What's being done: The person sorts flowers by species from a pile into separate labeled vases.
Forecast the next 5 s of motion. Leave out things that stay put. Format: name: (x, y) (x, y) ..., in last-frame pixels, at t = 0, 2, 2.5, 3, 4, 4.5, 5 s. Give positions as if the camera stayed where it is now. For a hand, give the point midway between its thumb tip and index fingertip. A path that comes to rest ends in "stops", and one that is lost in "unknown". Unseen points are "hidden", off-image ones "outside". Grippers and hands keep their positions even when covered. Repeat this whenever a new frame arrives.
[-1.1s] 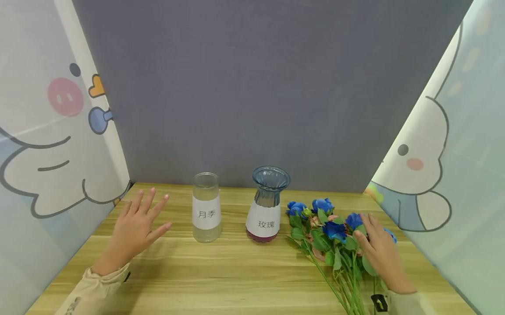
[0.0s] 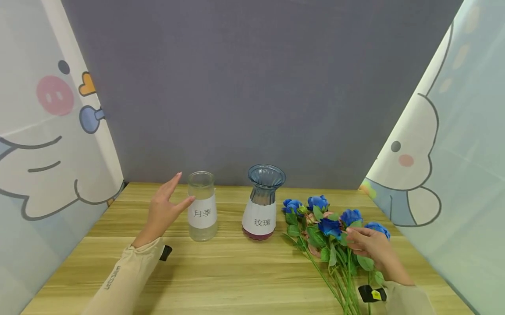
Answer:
pink rose stem with two blooms and a bud: hidden (358, 255) (357, 245) (356, 235) (366, 213) (395, 201) (395, 191)
left hand: (183, 187) (193, 193) (193, 193) stops
right hand: (353, 234) (359, 285) unknown

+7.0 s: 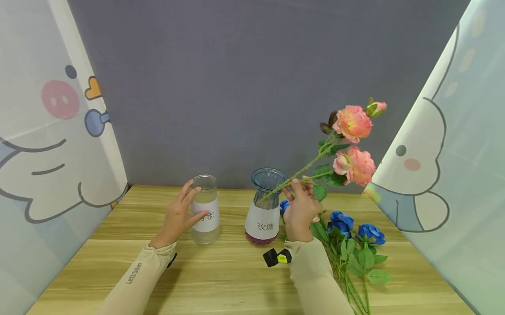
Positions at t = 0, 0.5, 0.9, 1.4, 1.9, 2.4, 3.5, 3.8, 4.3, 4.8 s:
pink rose stem with two blooms and a bud: (330, 151) (312, 147) (288, 138) (272, 133) (260, 120) (247, 115) (229, 139) (226, 144) (222, 148) (217, 158)
right hand: (300, 178) (280, 174) (258, 170) (242, 159) (236, 144) (231, 140) (217, 164) (217, 169) (214, 175) (209, 182)

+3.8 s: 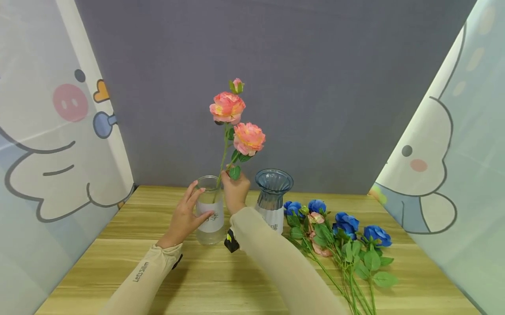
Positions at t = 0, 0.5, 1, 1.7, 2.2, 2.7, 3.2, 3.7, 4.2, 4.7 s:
pink rose stem with two blooms and a bud: (230, 144) (226, 149) (222, 159) (206, 163) stops
right hand: (221, 170) (218, 176) (214, 183) (216, 191) (224, 209) (242, 233) (279, 247) (318, 255) (345, 267) (357, 269)

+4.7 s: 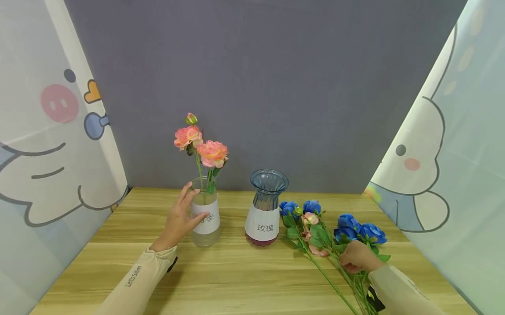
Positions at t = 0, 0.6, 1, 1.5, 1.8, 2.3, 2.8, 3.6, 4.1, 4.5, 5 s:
pink rose stem with clustered blooms: (319, 239) (319, 240) (320, 234) (324, 224) (331, 215) (345, 202) (341, 198) (328, 199) (308, 198) (288, 189) (276, 157)
right hand: (352, 268) (341, 273) (340, 264) (335, 250) (332, 238) (330, 222) (323, 211) (299, 207) (273, 204) (251, 195) (242, 166)

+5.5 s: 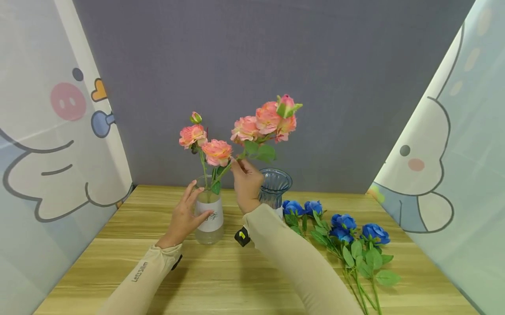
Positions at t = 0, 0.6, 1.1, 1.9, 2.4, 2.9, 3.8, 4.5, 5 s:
pink rose stem with clustered blooms: (254, 144) (228, 149) (221, 155) (225, 152) (215, 159) (222, 160) (219, 169) (218, 170) (216, 172)
right hand: (230, 162) (213, 174) (210, 181) (210, 172) (208, 180) (211, 179) (211, 183) (211, 185) (216, 190)

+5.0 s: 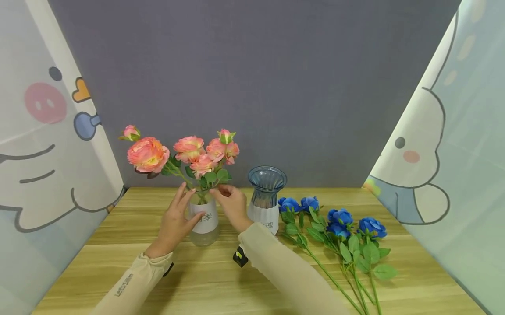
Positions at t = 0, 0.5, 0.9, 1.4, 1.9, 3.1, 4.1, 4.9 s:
blue rose stem: (300, 238) (300, 238) (300, 238) (300, 238) (300, 238) (303, 240) (312, 229) (335, 205)
left hand: (194, 204) (208, 209) (238, 208) (254, 197) (261, 196) (262, 201) stops
right hand: (209, 191) (223, 221) (244, 239) (286, 237) (314, 246) (318, 269) (317, 254) (322, 225)

